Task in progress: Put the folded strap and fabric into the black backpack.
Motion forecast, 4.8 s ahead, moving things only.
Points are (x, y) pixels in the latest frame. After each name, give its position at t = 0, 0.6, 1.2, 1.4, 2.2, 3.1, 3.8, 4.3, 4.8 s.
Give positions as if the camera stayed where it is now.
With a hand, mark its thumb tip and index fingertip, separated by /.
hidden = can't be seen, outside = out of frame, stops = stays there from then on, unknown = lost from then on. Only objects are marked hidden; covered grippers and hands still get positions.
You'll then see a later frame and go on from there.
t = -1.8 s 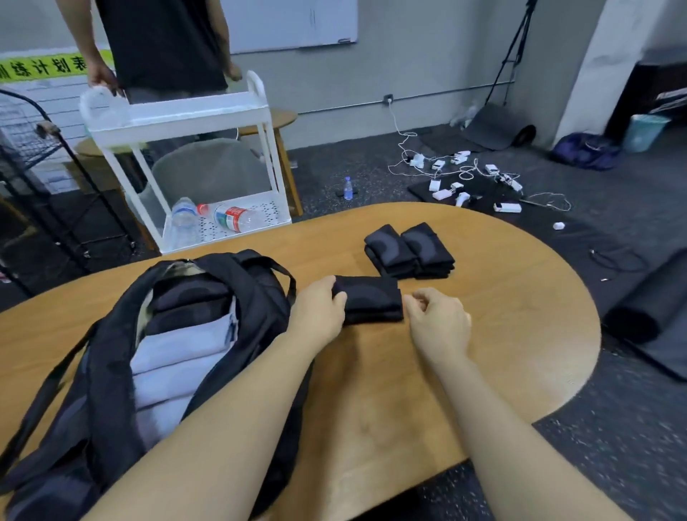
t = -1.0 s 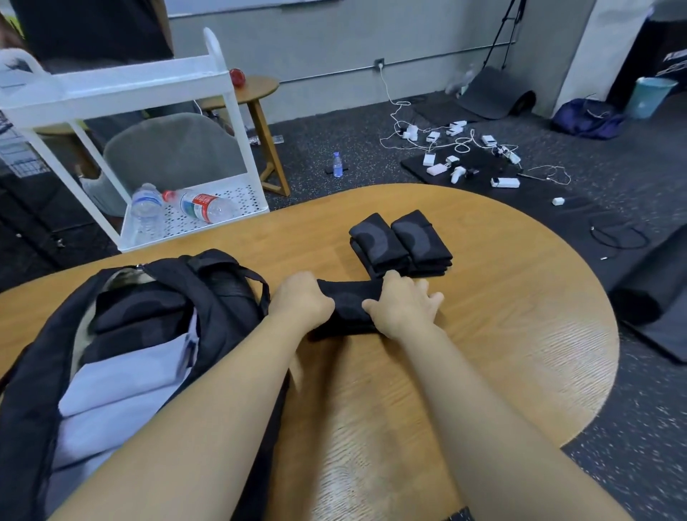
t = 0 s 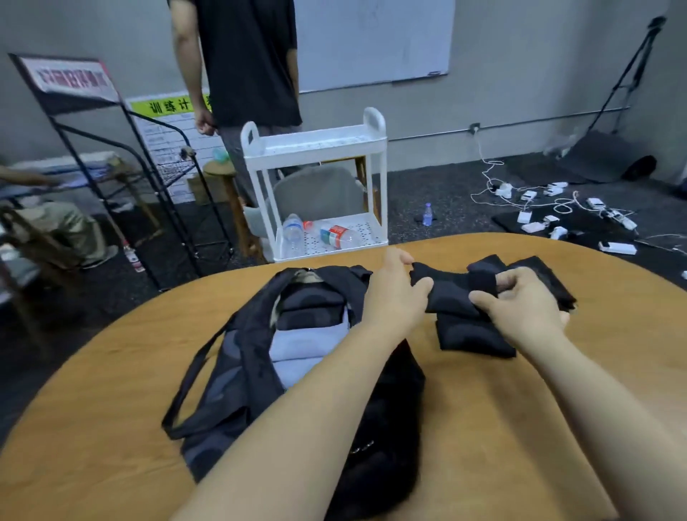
folded black fabric with gray arc: (453, 292) (302, 306) (304, 305) (307, 306) (305, 298) stops
folded black fabric with gray arc: (476, 334) (476, 334) (476, 334) (476, 334) (476, 334) (471, 332) (498, 334) (352, 295) (307, 320)
left hand: (426, 274)/(410, 257) (275, 299)/(278, 293) (273, 309)/(288, 282) (283, 314)/(293, 289) (325, 313)/(325, 312) (451, 322)/(436, 328) (471, 306)/(460, 292) (311, 277)/(318, 276) (274, 312)/(275, 296)
right hand: (471, 286)/(493, 284) (325, 291)/(336, 280) (342, 320)/(335, 310) (330, 319)/(324, 307) (391, 325)/(383, 327) (490, 325)/(509, 337) (518, 333)/(539, 327) (378, 279)/(386, 276) (337, 300)/(334, 300)

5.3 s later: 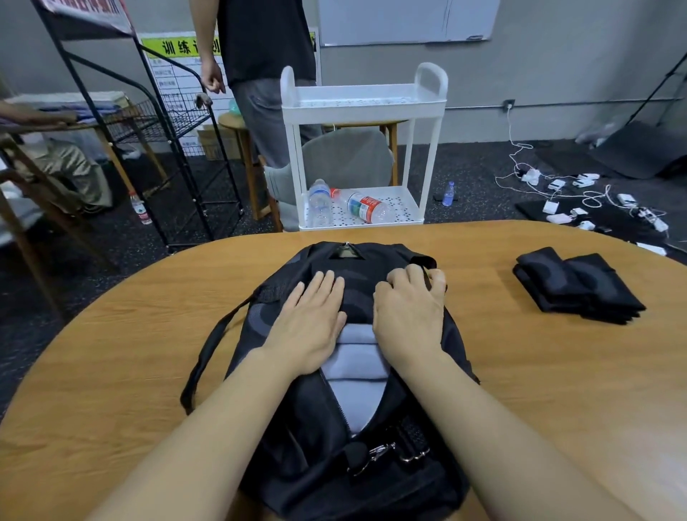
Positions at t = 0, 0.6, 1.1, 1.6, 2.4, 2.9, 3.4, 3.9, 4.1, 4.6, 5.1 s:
folded black fabric with gray arc: (550, 273) (550, 273) (550, 273) (550, 273) (555, 289) (534, 322) (549, 352) (523, 346) (532, 352) (548, 352) (543, 357)
folded black fabric with gray arc: (603, 281) (603, 281) (603, 281) (603, 281) (587, 267) (539, 278) (547, 306) (533, 303) (513, 306) stops
left hand: (342, 307)/(340, 270) (338, 305)/(336, 271) (477, 295)/(478, 263) (550, 270)/(564, 251) (534, 285)/(569, 268) (501, 320)/(530, 283) (490, 333)/(505, 290) (516, 317)/(515, 293) (513, 326)/(503, 298) (515, 336)/(490, 330) (519, 348)/(500, 334)
right hand: (388, 313)/(388, 313) (379, 299)/(379, 295) (525, 302)/(514, 289) (595, 281)/(646, 267) (568, 287)/(581, 270) (547, 311)/(537, 283) (598, 315)/(562, 291) (539, 329)/(545, 307) (538, 330)/(529, 305) (602, 327)/(598, 326) (559, 347)/(568, 343)

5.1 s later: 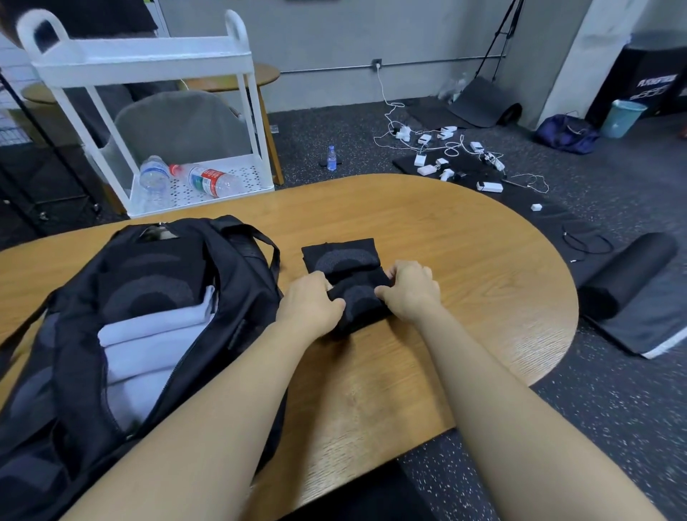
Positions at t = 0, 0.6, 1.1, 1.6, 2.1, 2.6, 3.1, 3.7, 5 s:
folded black fabric with gray arc: (359, 298) (366, 279) (355, 251) (162, 303) (141, 330) (149, 328) (137, 332) stops
folded black fabric with gray arc: (363, 321) (363, 321) (363, 321) (363, 321) (363, 321) (363, 321) (363, 321) (361, 303) (257, 273)
left hand: (339, 294)/(326, 285) (341, 253)/(333, 242) (329, 228)/(324, 214) (117, 281)/(98, 267) (97, 308)/(78, 310) (137, 332)/(149, 291) (145, 298)/(158, 267) (339, 297)/(322, 301) (231, 254)/(211, 235)
right hand: (377, 285)/(385, 280) (391, 274)/(399, 279) (382, 242)/(388, 245) (197, 277)/(216, 263) (185, 292)/(201, 286) (168, 317)/(163, 301) (233, 277)/(223, 263) (385, 278)/(400, 281) (295, 251)/(316, 262)

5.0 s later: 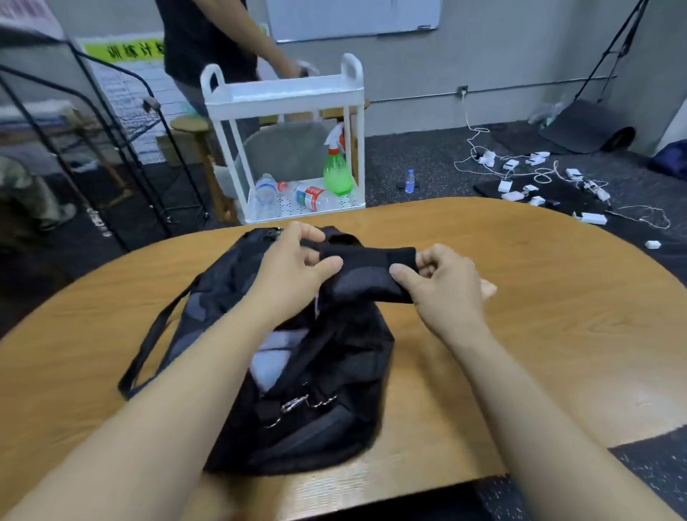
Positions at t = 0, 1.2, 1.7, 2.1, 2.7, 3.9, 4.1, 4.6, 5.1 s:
folded black fabric with gray arc: (365, 274) (256, 356) (259, 348) (258, 350) (248, 344) stops
folded black fabric with gray arc: (428, 272) (428, 272) (428, 272) (428, 272) (428, 272) (427, 277) (428, 277) (428, 276) (448, 257)
left hand: (344, 256)/(329, 238) (225, 326)/(228, 326) (258, 358)/(251, 301) (247, 349)/(248, 296) (368, 285)/(374, 256) (417, 273)/(401, 267) (418, 274)/(405, 265) (418, 273)/(407, 268) (432, 244)/(429, 236)
right hand: (397, 258)/(417, 269) (285, 331)/(316, 332) (268, 347)/(285, 300) (270, 344)/(290, 302) (432, 293)/(430, 279) (440, 265)/(455, 277) (443, 264)/(459, 266) (445, 264)/(451, 256) (465, 254)/(474, 255)

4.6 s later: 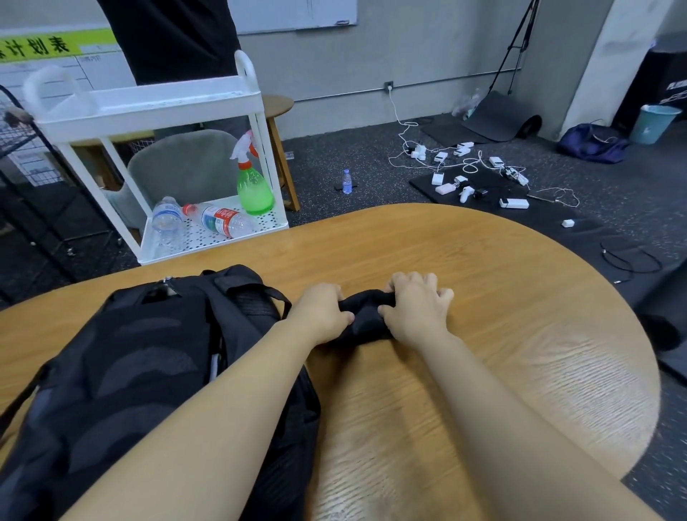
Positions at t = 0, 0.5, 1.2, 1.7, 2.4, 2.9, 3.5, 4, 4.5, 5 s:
folded black fabric with gray arc: (366, 308) (382, 289) (112, 424) (125, 459) stops
folded black fabric with gray arc: (365, 334) (365, 334) (365, 334) (365, 334) (365, 334) (365, 334) (364, 320) (372, 325) (404, 350) (203, 353)
left hand: (352, 311)/(340, 304) (361, 281)/(356, 272) (73, 406)/(43, 406) (74, 446)/(57, 440) (72, 460)/(109, 417) (279, 339)/(293, 320) (343, 312)/(328, 303) (353, 320)/(341, 320) (362, 317)/(352, 300) (145, 321)/(161, 327)
right hand: (381, 297)/(386, 285) (401, 285)/(410, 286) (149, 379)/(184, 349) (169, 405)/(198, 378) (161, 428)/(165, 421) (379, 341)/(363, 334) (385, 299)/(403, 309) (389, 314)/(403, 311) (429, 336)/(450, 323) (258, 301)/(279, 291)

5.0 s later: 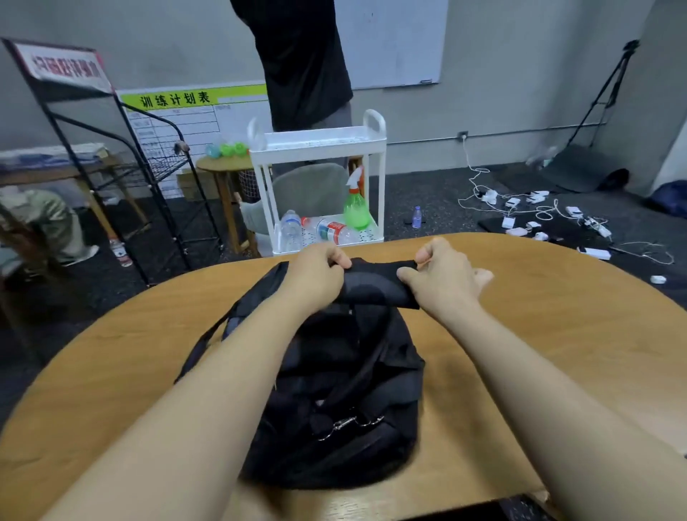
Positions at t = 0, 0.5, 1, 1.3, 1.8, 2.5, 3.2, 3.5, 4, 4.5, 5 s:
black backpack: (322, 374) (322, 374) (322, 374) (311, 374) (312, 366) (318, 367) (312, 344) (306, 343) (306, 345) (316, 364) (311, 364)
folded black fabric with gray arc: (376, 284) (305, 308) (299, 301) (299, 301) (299, 301) (299, 301) (299, 301) (299, 301) (299, 301) hidden hidden
left hand: (335, 265)/(349, 268) (279, 296)/(288, 295) (265, 290)/(269, 283) (268, 329)/(257, 325) (250, 305)/(263, 319) (319, 296)/(313, 267) (263, 285)/(279, 254) (258, 286)/(277, 252) (256, 289)/(278, 250) (270, 335)/(281, 281) (252, 332)/(265, 274)
right hand: (402, 263)/(418, 257) (341, 284)/(345, 284) (344, 274)/(349, 286) (272, 347)/(274, 308) (278, 353)/(278, 319) (351, 286)/(347, 272) (281, 310)/(292, 289) (283, 293)/(294, 275) (274, 297)/(290, 276) (283, 343)/(286, 305) (281, 360)/(285, 318)

